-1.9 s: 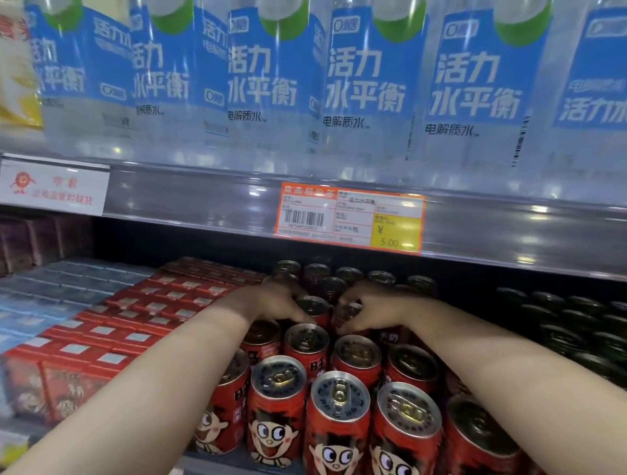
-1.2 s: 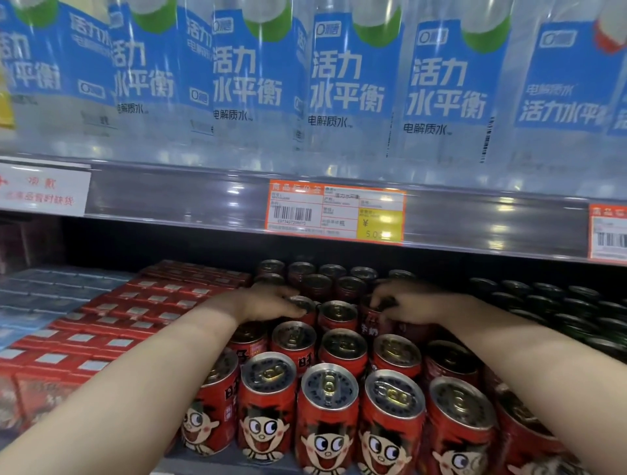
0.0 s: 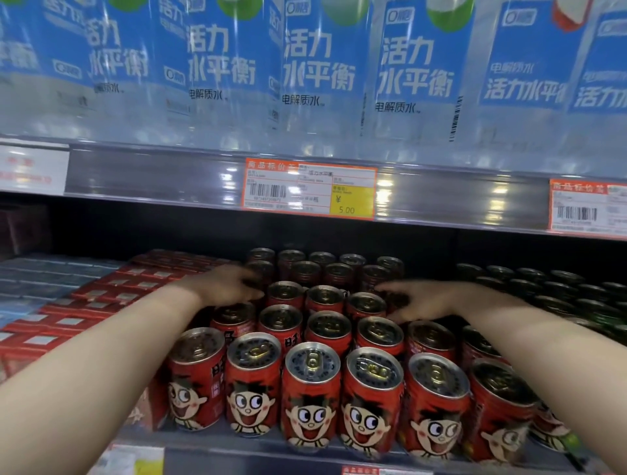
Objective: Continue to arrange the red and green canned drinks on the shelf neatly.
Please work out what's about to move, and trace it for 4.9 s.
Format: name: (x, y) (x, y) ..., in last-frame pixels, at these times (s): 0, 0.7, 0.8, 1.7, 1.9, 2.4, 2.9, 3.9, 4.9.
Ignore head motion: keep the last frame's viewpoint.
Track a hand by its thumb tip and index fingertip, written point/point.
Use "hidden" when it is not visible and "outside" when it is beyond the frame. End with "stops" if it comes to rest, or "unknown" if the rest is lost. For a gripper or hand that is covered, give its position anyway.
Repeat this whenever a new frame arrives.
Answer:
red cartoon milk can: (375, 276) (375, 276) (375, 276) (375, 276) (375, 276) (375, 276) (375, 277) (444, 312) (447, 310)
left hand: (266, 292)/(266, 279) (309, 300)/(308, 278) (321, 321)/(317, 286) (326, 345)/(311, 299) (327, 327)/(310, 301) (341, 323)/(330, 292) stops
right hand: (376, 321)/(369, 285) (352, 321)/(349, 292) (343, 334)/(340, 303) (347, 327)/(342, 302) (354, 306)/(350, 292) (383, 286)/(381, 271) (364, 288)/(371, 263) (439, 319)/(423, 290) (438, 323)/(430, 289)

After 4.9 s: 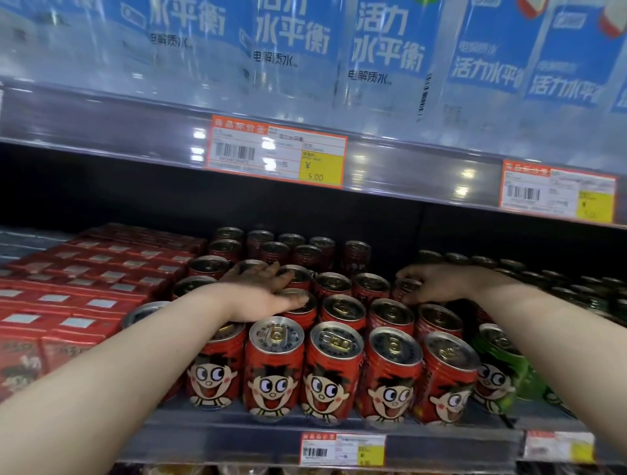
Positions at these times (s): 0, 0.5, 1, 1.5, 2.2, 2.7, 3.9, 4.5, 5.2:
red cartoon milk can: (357, 256) hidden hidden hidden (348, 250) (351, 255) (370, 264) stops
left hand: (305, 299)/(295, 270) (280, 261)/(276, 260) (233, 251)/(226, 250) (241, 252)/(242, 255) (278, 264)/(275, 255) (276, 265)/(276, 254) (276, 267)/(274, 256) (254, 276)/(252, 258) (215, 300)/(220, 284)
right hand: (399, 302)/(393, 272) (333, 264)/(326, 254) (278, 264)/(280, 250) (280, 258)/(272, 251) (346, 262)/(345, 238) (346, 270)/(340, 247) (379, 281)/(365, 267) (335, 267)/(335, 250) (339, 323)/(329, 304)

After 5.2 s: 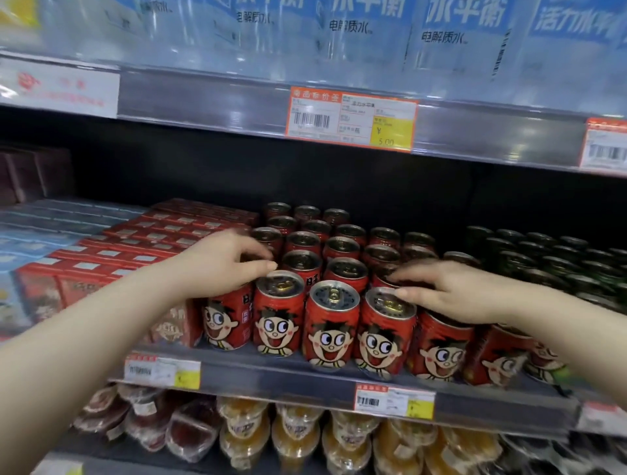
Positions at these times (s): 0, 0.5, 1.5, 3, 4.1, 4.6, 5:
red cartoon milk can: hidden (549, 287) (549, 287) (538, 266) (453, 248) stops
left hand: (278, 263)/(280, 251) (283, 317)/(286, 265) (316, 336)/(332, 269) (460, 284)/(437, 254) (460, 282)/(438, 253) (453, 279)/(442, 253) (496, 318)/(444, 276)
right hand: (393, 289)/(380, 272) (438, 293)/(418, 292) (429, 301)/(420, 290) (519, 243)/(523, 222) (444, 251)/(435, 233) (486, 280)/(475, 274) (487, 293)/(468, 271)

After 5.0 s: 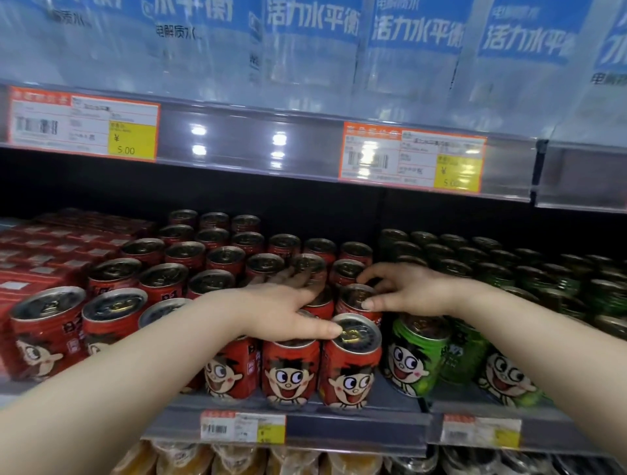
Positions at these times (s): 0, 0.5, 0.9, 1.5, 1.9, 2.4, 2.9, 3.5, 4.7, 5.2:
green cartoon milk can: (415, 355) (415, 355) (415, 355) (415, 355) (415, 355) (422, 357) (418, 355) (428, 361) (428, 361) (434, 288)
green cartoon milk can: (464, 353) (464, 353) (464, 353) (464, 353) (464, 353) (464, 353) (486, 357) (490, 365) (478, 360) (478, 360)
green cartoon milk can: (511, 374) (511, 374) (511, 374) (511, 374) (511, 374) (520, 375) (531, 375) (531, 375) (545, 368) (532, 371)
left hand: (341, 333)/(323, 286) (335, 331)/(331, 286) (333, 337)/(329, 289) (300, 345)/(309, 286) (303, 373)/(315, 293) (456, 375)/(449, 290) (443, 371)/(439, 293) (454, 379)/(438, 298) (436, 377)/(446, 296) (442, 313)/(433, 268)
right hand: (356, 304)/(350, 279) (353, 308)/(356, 280) (352, 310)/(347, 281) (342, 331)/(334, 299) (341, 348)/(334, 304) (477, 363)/(465, 302) (483, 351)/(446, 304) (489, 369)/(434, 308) (523, 359)/(479, 293) (510, 376)/(473, 313)

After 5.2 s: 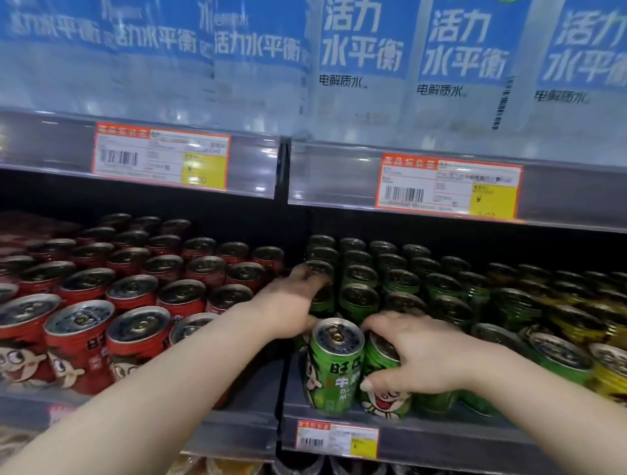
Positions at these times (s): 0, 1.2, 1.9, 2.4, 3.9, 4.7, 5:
green cartoon milk can: (333, 364) (303, 380) (310, 379) (311, 355) (311, 362) (312, 343) (312, 343)
green cartoon milk can: (387, 377) (363, 366) (365, 366) (373, 378) stops
green cartoon milk can: (436, 397) (433, 367) (419, 371) (417, 373) (417, 371) (429, 380) (429, 380)
green cartoon milk can: (495, 353) (495, 353) (495, 353) (495, 353) (495, 353) (495, 353) (492, 369)
left hand: (326, 317)/(330, 272) (382, 375)/(378, 300) (379, 373)/(380, 302) (346, 351)/(319, 295) (337, 371)/(324, 291) (399, 369)/(378, 303) (447, 381)/(442, 315)
right hand: (357, 381)/(350, 317) (413, 370)/(416, 314) (411, 381)/(396, 313) (397, 378)/(394, 308) (398, 373)/(394, 307) (434, 341)/(419, 298) (479, 375)/(466, 311)

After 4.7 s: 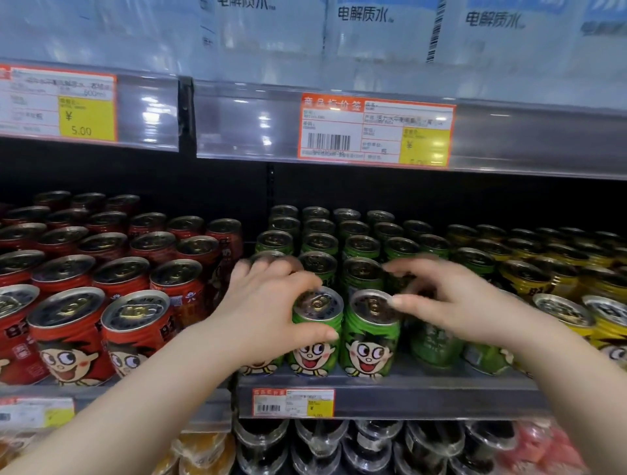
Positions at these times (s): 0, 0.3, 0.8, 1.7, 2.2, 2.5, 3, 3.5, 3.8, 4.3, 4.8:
green cartoon milk can: (436, 341) (441, 325) (431, 334) (426, 335) stops
green cartoon milk can: (487, 355) (487, 355) (487, 355) (487, 355) (487, 355) (497, 334) (481, 337) stops
green cartoon milk can: (472, 262) (472, 262) (472, 262) (472, 262) (472, 262) (472, 262) (472, 262) (466, 274) (448, 279) (452, 280) (456, 280)
left hand: (346, 332)/(331, 269) (396, 340)/(395, 277) (395, 340)/(398, 278) (393, 339)/(396, 278) (411, 340)/(399, 278) (445, 349)/(447, 280) (450, 339)/(442, 284) (407, 295)/(386, 263) (392, 270)/(379, 249) (291, 281)/(287, 248) (304, 265)/(288, 243)
right hand: (383, 303)/(372, 262) (429, 332)/(420, 272) (417, 342)/(410, 272) (418, 337)/(398, 275) (461, 296)/(449, 257) (499, 346)/(457, 278) (465, 309)/(445, 283) (464, 293)/(447, 250) (440, 287)/(423, 258) (412, 284)/(407, 254) (428, 244)/(429, 243)

